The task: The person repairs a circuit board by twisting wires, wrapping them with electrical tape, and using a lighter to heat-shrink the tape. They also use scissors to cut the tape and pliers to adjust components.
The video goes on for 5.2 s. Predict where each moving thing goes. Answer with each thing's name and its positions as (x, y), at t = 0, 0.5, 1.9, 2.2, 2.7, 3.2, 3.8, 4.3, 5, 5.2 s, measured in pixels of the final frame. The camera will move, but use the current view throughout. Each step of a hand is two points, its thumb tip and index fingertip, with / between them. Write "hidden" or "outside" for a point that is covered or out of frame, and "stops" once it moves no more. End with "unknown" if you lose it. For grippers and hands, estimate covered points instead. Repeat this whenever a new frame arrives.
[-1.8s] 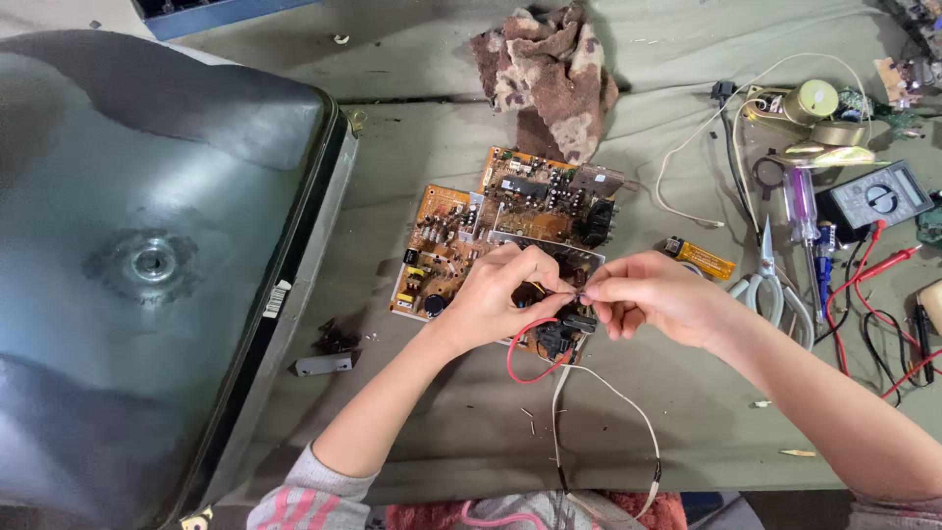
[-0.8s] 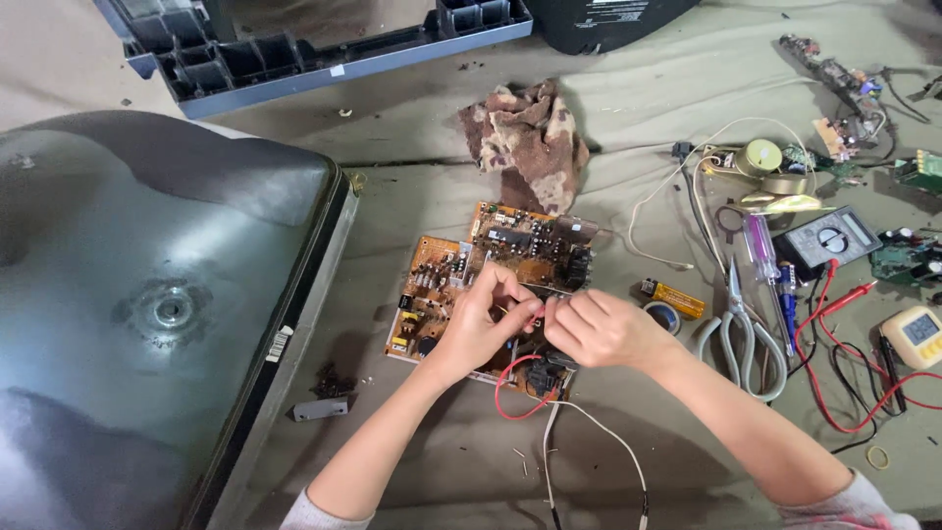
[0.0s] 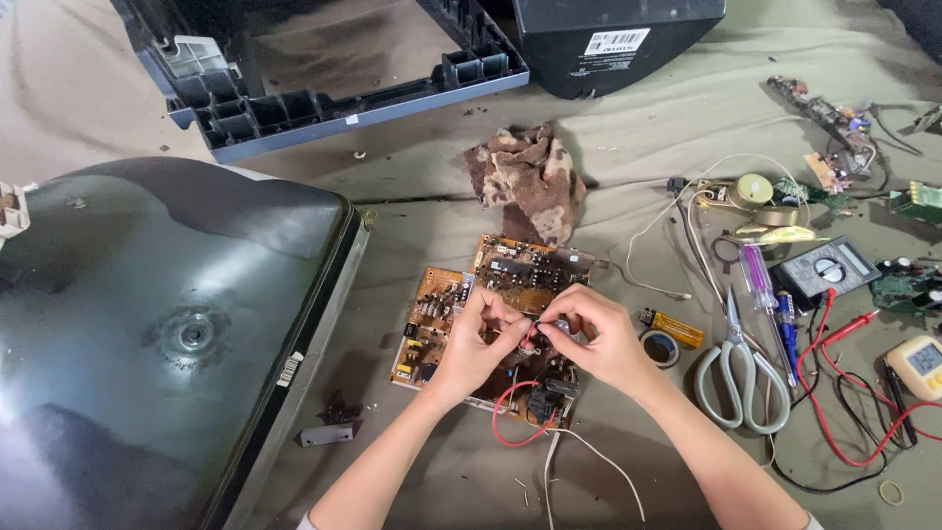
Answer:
thin red and blue wires: (533, 327) (538, 332) (552, 347) (550, 343) (540, 340) (537, 334) (535, 340) (535, 342) (535, 325) (532, 324)
left hand: (531, 326)/(509, 318) (536, 332)/(522, 321) (541, 343)/(525, 341) (543, 341)/(518, 332) (537, 336)/(514, 323) (533, 327)/(508, 317) (536, 333)/(513, 322) (540, 336)/(517, 325) (532, 323)/(504, 315) (526, 321)/(495, 316)
right hand: (544, 326)/(542, 318) (551, 323)/(548, 331) (562, 351)/(562, 357) (555, 357)/(560, 355) (557, 332)/(562, 349) (557, 339)/(545, 347) (551, 338)/(543, 335) (547, 346)/(541, 340) (549, 328)/(540, 315) (531, 345)/(539, 309)

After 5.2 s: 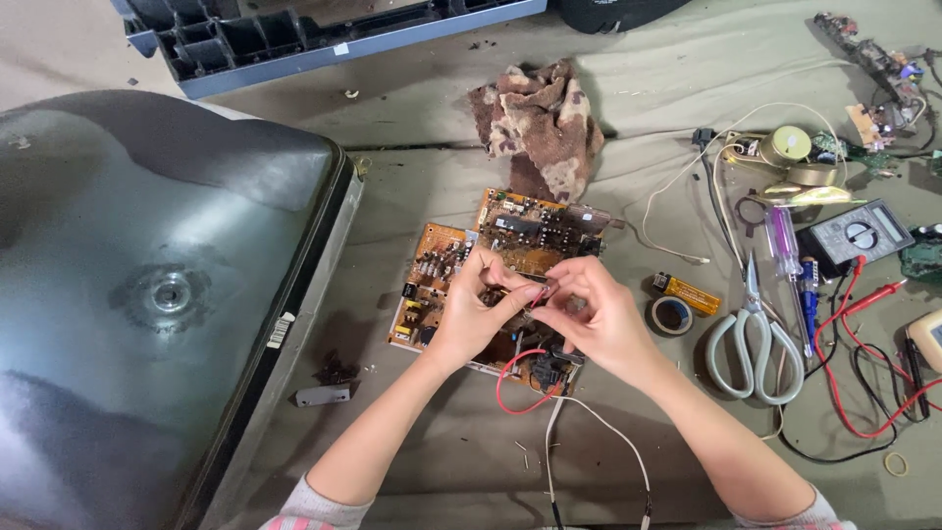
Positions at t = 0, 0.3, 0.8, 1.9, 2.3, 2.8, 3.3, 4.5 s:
left hand: (535, 290)/(500, 284) (537, 295)/(500, 285) (531, 292)/(523, 273) (534, 301)/(528, 290) (537, 309)/(528, 282) (540, 303)/(549, 293) stops
right hand: (539, 317)/(550, 277) (537, 312)/(545, 283) (563, 299)/(545, 296) (571, 288)/(561, 294) stops

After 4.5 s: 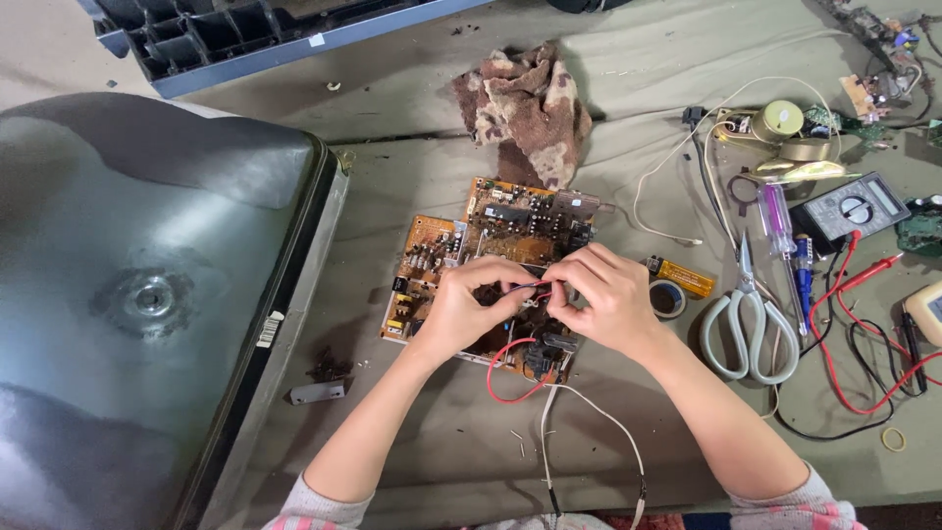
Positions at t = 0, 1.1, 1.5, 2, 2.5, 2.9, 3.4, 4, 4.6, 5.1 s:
left hand: (527, 290)/(535, 281) (532, 286)/(532, 292) (528, 283)/(527, 293) (527, 285)/(526, 287) (527, 280)/(522, 286) (525, 274)/(526, 282) (528, 276)/(525, 282) (513, 265)/(519, 268) (514, 280)/(506, 285) (517, 281)/(521, 271)
right hand: (557, 276)/(548, 281) (557, 279)/(548, 284) (586, 261)/(575, 259) (548, 300)/(553, 305) (547, 301)/(563, 297) (546, 305)/(551, 303) (553, 304)/(562, 311) (556, 303)/(564, 301) (557, 297)/(561, 290) (555, 300)/(560, 299)

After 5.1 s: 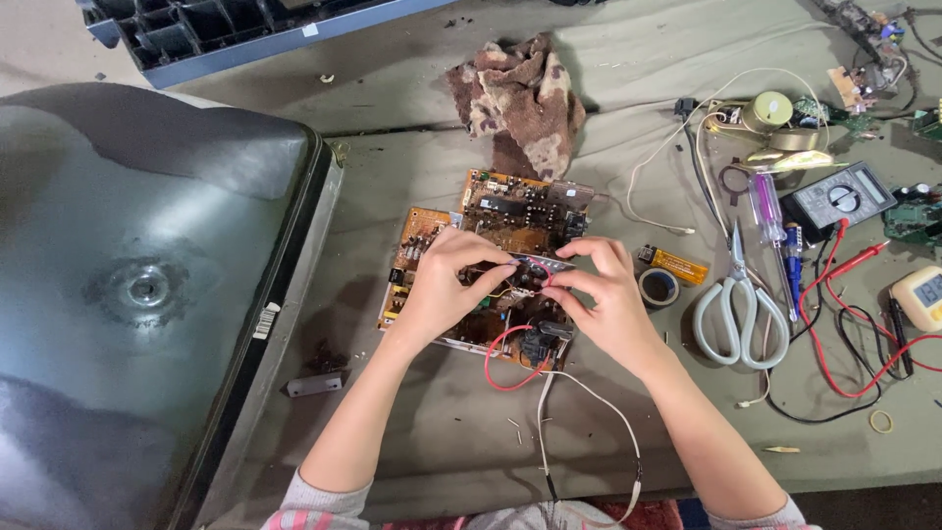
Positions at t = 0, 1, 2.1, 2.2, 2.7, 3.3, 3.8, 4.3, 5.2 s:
black electrical tape roll: (658, 287) (658, 287) (658, 287) (658, 287) (658, 287) (658, 287) (658, 287) (670, 329) (719, 497)
left hand: (511, 268)/(515, 259) (508, 270)/(513, 251) (517, 281)/(528, 274) (516, 278)/(522, 277) (517, 275)/(517, 281) (511, 273)/(515, 281) (513, 278)/(517, 279) (511, 279)/(515, 280) outside/(679, 447)
right hand: (548, 288)/(553, 287) (535, 294)/(546, 291) (546, 270)/(538, 273) (545, 270)/(537, 273) (543, 271)/(537, 274) (541, 272)/(535, 275) (542, 270)/(534, 273) (596, 276)/(597, 252) outside/(725, 525)

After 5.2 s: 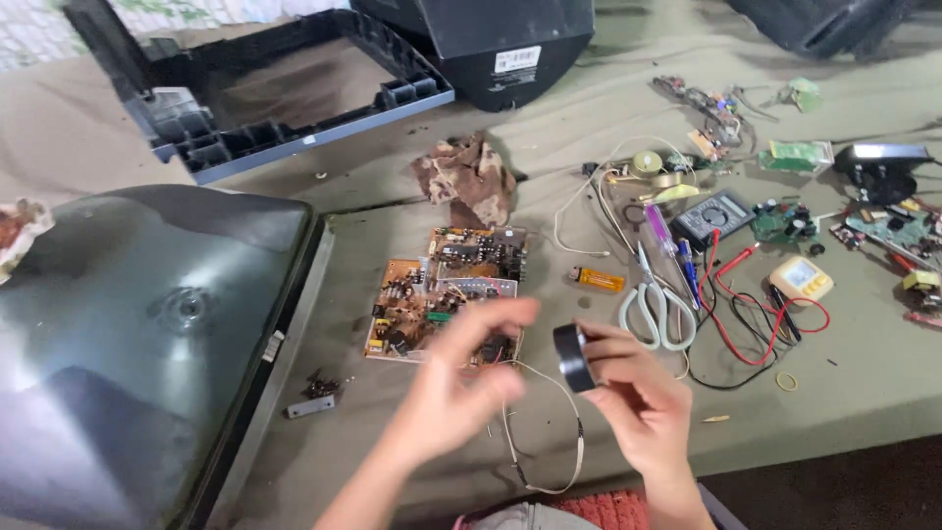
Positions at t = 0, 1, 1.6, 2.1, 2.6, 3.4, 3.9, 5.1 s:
black electrical tape roll: (574, 358) (548, 435) (556, 408) (570, 413) (570, 404) (596, 413) (568, 382) (539, 402)
left hand: (519, 377)/(530, 312) (563, 478)/(549, 387) (562, 448)/(548, 349) (574, 435)/(566, 375) (578, 427)/(563, 367) (583, 433)/(581, 412) (558, 419)/(555, 405) (498, 409)/(505, 410)
right hand: (585, 386)/(584, 380) (580, 470)/(527, 448) (575, 435)/(542, 442) (595, 426)/(568, 451) (596, 406)/(570, 445) (629, 359)/(603, 414) (557, 414)/(546, 395) (520, 422)/(548, 422)

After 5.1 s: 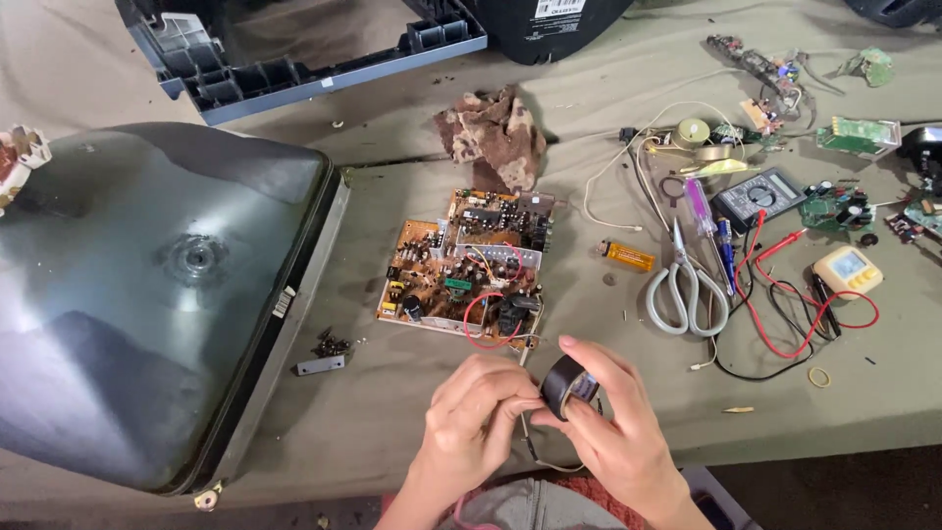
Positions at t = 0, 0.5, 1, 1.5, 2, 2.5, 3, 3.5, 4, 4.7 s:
black electrical tape roll: (568, 387) (573, 390) (562, 388) (598, 373) (571, 384) (563, 374) (582, 365) (596, 360) (591, 357) (572, 353)
left hand: (526, 393)/(533, 394) (539, 404)/(536, 393) (504, 382)/(518, 395) (575, 420)/(545, 392) (540, 388)/(502, 341) (543, 403)/(510, 405) (540, 489)/(540, 471) (573, 392)/(563, 388) (568, 388)/(557, 391) (563, 382)/(563, 364)
right hand: (542, 404)/(574, 407) (548, 418)/(579, 416) (557, 406)/(567, 408) (599, 388)/(591, 400) (577, 391)/(575, 400) (568, 409)/(542, 383) (605, 362)/(560, 339) (609, 367)/(581, 333) (626, 349)/(576, 330) (611, 345)/(575, 351)

